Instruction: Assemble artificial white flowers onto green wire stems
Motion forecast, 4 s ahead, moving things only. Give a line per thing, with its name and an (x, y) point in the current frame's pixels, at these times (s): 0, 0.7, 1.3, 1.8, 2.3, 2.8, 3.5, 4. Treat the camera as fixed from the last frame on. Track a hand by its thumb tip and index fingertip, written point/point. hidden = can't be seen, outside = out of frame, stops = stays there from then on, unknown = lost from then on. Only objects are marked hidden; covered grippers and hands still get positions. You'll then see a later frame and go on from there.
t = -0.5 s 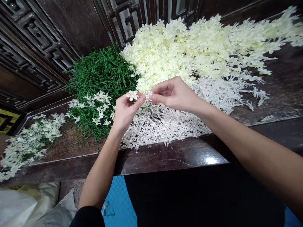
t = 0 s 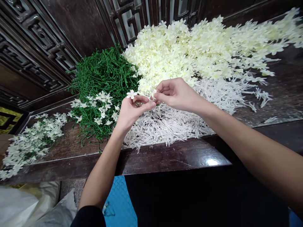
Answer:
green wire stem with white blossom: (135, 98) (139, 99) (140, 98) (135, 99) (138, 101) (142, 101) (144, 102) (146, 104)
small white artificial flower: (153, 95) (155, 92) (154, 96) (153, 95) (149, 97) (149, 97) (150, 100) (151, 102)
left hand: (156, 104)/(148, 104) (146, 107)/(143, 101) (142, 103)/(143, 102) (142, 99)/(142, 101) (144, 100)/(146, 101) (140, 101)/(149, 102) (139, 103)/(150, 102) (139, 105)/(150, 102)
right hand: (153, 100)/(155, 99) (153, 96)/(156, 97) (155, 100)/(157, 101) (153, 98)/(155, 100) (152, 100)/(153, 103) (153, 100)/(152, 103) (155, 102)/(152, 105) (157, 104)/(151, 106)

